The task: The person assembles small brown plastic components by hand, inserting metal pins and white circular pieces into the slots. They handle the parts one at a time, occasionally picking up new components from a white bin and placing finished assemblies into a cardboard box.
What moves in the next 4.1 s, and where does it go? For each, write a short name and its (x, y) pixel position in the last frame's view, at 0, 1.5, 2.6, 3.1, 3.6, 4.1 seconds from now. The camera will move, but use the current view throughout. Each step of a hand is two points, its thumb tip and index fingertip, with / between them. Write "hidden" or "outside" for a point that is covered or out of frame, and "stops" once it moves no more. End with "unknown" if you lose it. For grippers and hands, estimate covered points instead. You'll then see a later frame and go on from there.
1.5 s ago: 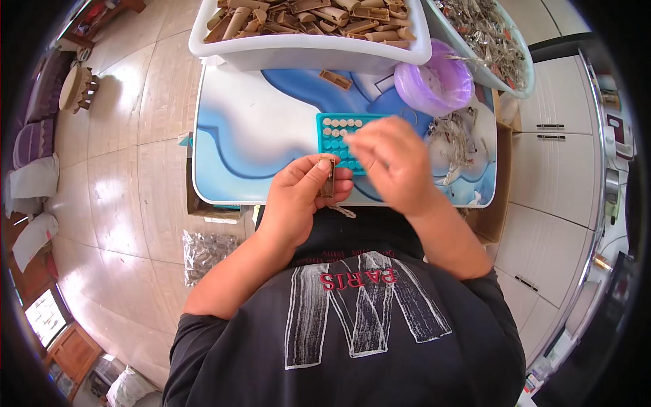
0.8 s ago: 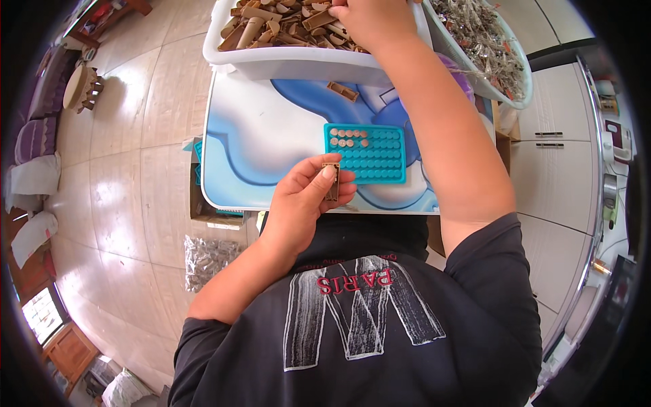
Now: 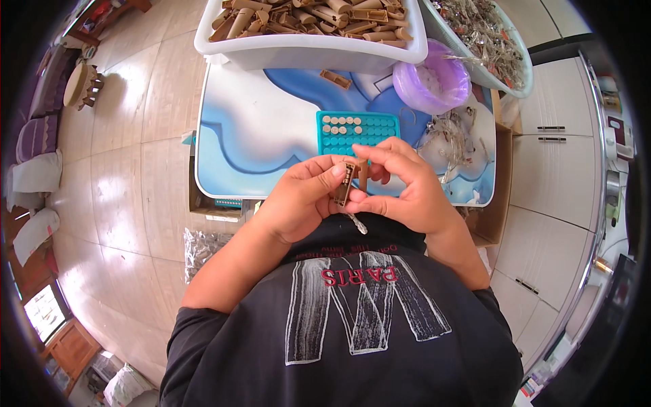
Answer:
brown plastic casing half with LED wire: (345, 183) (356, 179) (363, 174) (372, 171) (373, 174) (362, 181)
left hand: (340, 163)/(361, 166) (351, 162)/(369, 155) (362, 184)/(366, 151) (361, 184)/(360, 162) (370, 184)/(371, 169) (361, 163)/(375, 159)
right hand: (361, 207)/(357, 151) (370, 200)/(372, 154) (379, 175)/(375, 152) (386, 175)/(384, 152) (383, 175)/(381, 160) (419, 67)/(420, 62)

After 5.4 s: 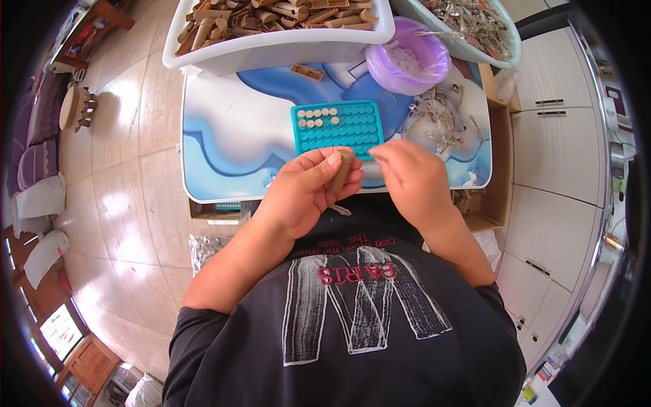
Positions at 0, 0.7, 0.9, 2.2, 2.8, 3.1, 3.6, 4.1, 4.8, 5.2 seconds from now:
brown plastic casing half with LED wire: (339, 173) (342, 172) (343, 172) (346, 186) (537, 181) hidden hidden hidden hidden hidden
brown plastic cover half: (341, 173) (344, 172) (345, 172) (348, 185) (537, 181) hidden hidden hidden hidden hidden
handful of brown plastic casing halves: hidden hidden hidden hidden hidden hidden hidden hidden (141, 66) (225, 101)
LED wire string with small circuit board: hidden hidden hidden hidden hidden hidden hidden (456, 137) (462, 148) (495, 144)
left hand: (333, 153)/(352, 155) (330, 152)/(355, 155) (331, 152)/(354, 163) (346, 162)/(363, 168) (239, 20)/outside (251, 26)/outside (251, 15)/outside (253, 2)/outside (119, 63)/(143, 33) (227, 102)/(222, 82)
right hand: (380, 163)/(377, 151) (359, 167)/(362, 162) (357, 167)/(360, 160) (364, 178)/(363, 165) (548, 184)/(542, 180) (503, 186)/(504, 188) (468, 158)/(477, 140) (450, 143)/(459, 129) (460, 161)/(467, 153) (496, 147)/(499, 142)

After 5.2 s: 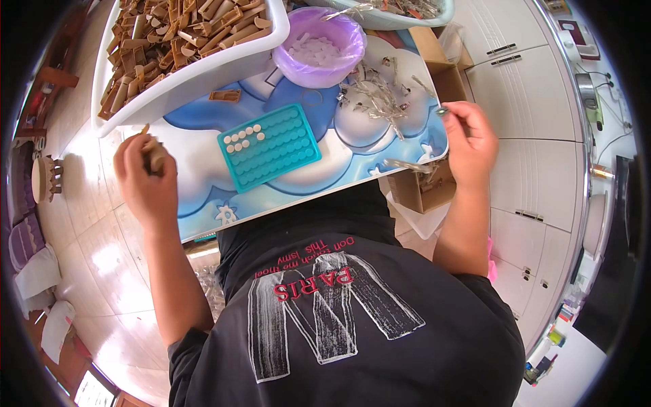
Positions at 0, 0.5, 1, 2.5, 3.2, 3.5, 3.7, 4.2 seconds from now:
handful of brown plastic casing halves: (153, 155) (184, 144) (158, 161) stops
LED wire string with small circuit board: (440, 111) (335, 143) (292, 172) (265, 199) (273, 189) stops
brown plastic casing half: hidden hidden hidden (255, 186) (277, 200) stops
left hand: (158, 152)/(147, 135) (189, 154)/(174, 121) (286, 179)/(296, 181) (237, 183)/(241, 185) (262, 196)/(274, 167) (265, 194)/(276, 170) (267, 190)/(274, 167) (268, 187)/(279, 171)
right hand: (443, 114)/(445, 107) (346, 141)/(349, 133) (304, 170)/(307, 165) (275, 192)/(275, 186) (284, 182)/(281, 176) (284, 183)/(283, 176) (284, 182)/(288, 178) (281, 186)/(289, 179)

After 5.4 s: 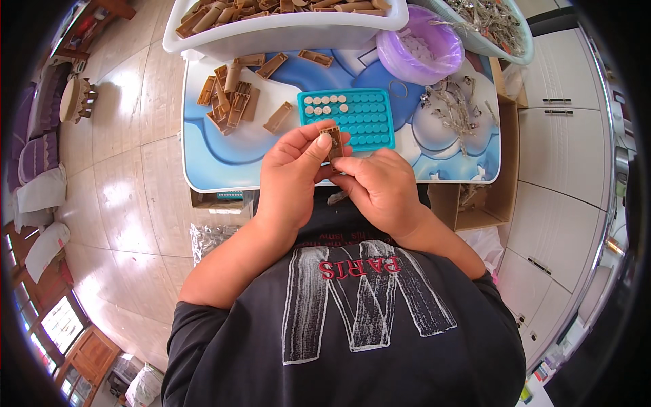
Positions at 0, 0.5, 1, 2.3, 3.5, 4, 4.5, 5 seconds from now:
LED wire string with small circuit board: (333, 139) (335, 149) (330, 146) (328, 137) (325, 137) (328, 136) (325, 138) (308, 151)
brown plastic casing half: (332, 147) (334, 157) (328, 155) (327, 145) (325, 145) (327, 145) (325, 148) (307, 161)
silver button cell battery: (342, 99) (342, 99) (342, 99) (342, 99) (320, 131) hidden hidden hidden
silver button cell battery: (327, 110) (327, 110) (327, 110) (327, 110) (327, 110) (329, 109) (322, 133) hidden
left hand: (324, 135)/(332, 126) (329, 142)/(336, 132) (317, 139)/(329, 131) (315, 130)/(327, 125) (316, 130)/(328, 125) (316, 130)/(330, 124) (316, 131)/(330, 126) (300, 142)/(313, 141)
right hand: (337, 181)/(340, 166) (350, 161)/(352, 151) (355, 111)/(357, 105) (340, 129)/(349, 123) (335, 137)/(335, 128) (341, 114)/(343, 107) (334, 136)/(336, 130) (310, 116)/(303, 105)

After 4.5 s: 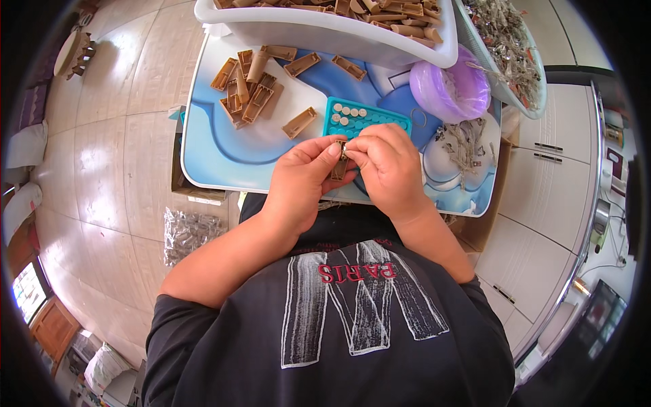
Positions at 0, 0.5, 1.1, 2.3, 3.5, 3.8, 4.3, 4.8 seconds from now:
LED wire string with small circuit board: (341, 152) (322, 162) hidden hidden hidden hidden hidden hidden
brown plastic casing half: (339, 162) (319, 173) (314, 171) (323, 173) (350, 182) (363, 178) (378, 180) (376, 181)
brown plastic cover half: (299, 123) (299, 123) (299, 123) (336, 160) (355, 183) (365, 177) (380, 178) (378, 179)
left hand: (335, 144)/(346, 140) (317, 152)/(328, 152) (311, 152)/(324, 150) (317, 142)/(333, 144) (345, 154)/(371, 158) (371, 182)/(378, 150) (372, 194)/(370, 176) (374, 171)/(382, 168)
right hand: (353, 153)/(358, 148) (334, 127)/(331, 115) (339, 157)/(336, 155) (348, 183)/(355, 166) (359, 205)/(365, 159) (370, 197)/(377, 162) (399, 176)/(389, 161) (384, 181)/(383, 166)

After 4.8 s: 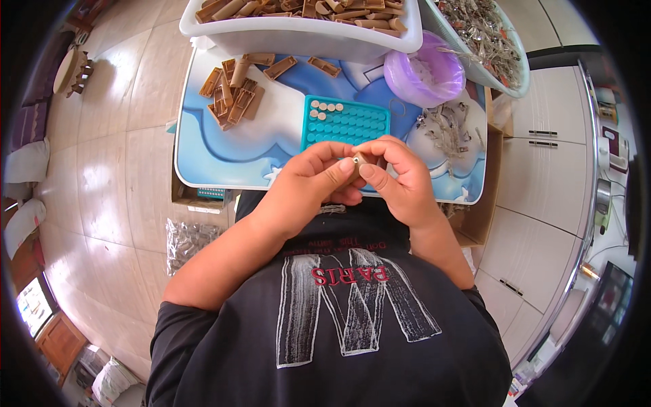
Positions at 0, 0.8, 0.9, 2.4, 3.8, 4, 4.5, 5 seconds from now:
brown plastic casing half: (355, 169) (338, 169) (339, 169) (340, 172) (477, 214) hidden hidden hidden
brown plastic cover half: (356, 167) (339, 169) (340, 169) (342, 171) (477, 214) hidden hidden hidden
LED wire string with small circuit board: hidden hidden hidden hidden hidden hidden (456, 152) (479, 139)
left hand: (350, 158)/(360, 156) (336, 149)/(351, 150) (337, 149)/(352, 150) (332, 149)/(359, 154) (246, 100)/(233, 92) (247, 99)/(236, 91) (248, 92)/(248, 82) (367, 168)/(370, 165)
right hand: (363, 169)/(360, 155) (432, 61)/(431, 59) (436, 61)/(436, 60) (358, 167)/(363, 160) (485, 205)/(481, 198) (484, 210)/(484, 207) (464, 158)/(467, 150) (482, 143)/(481, 140)

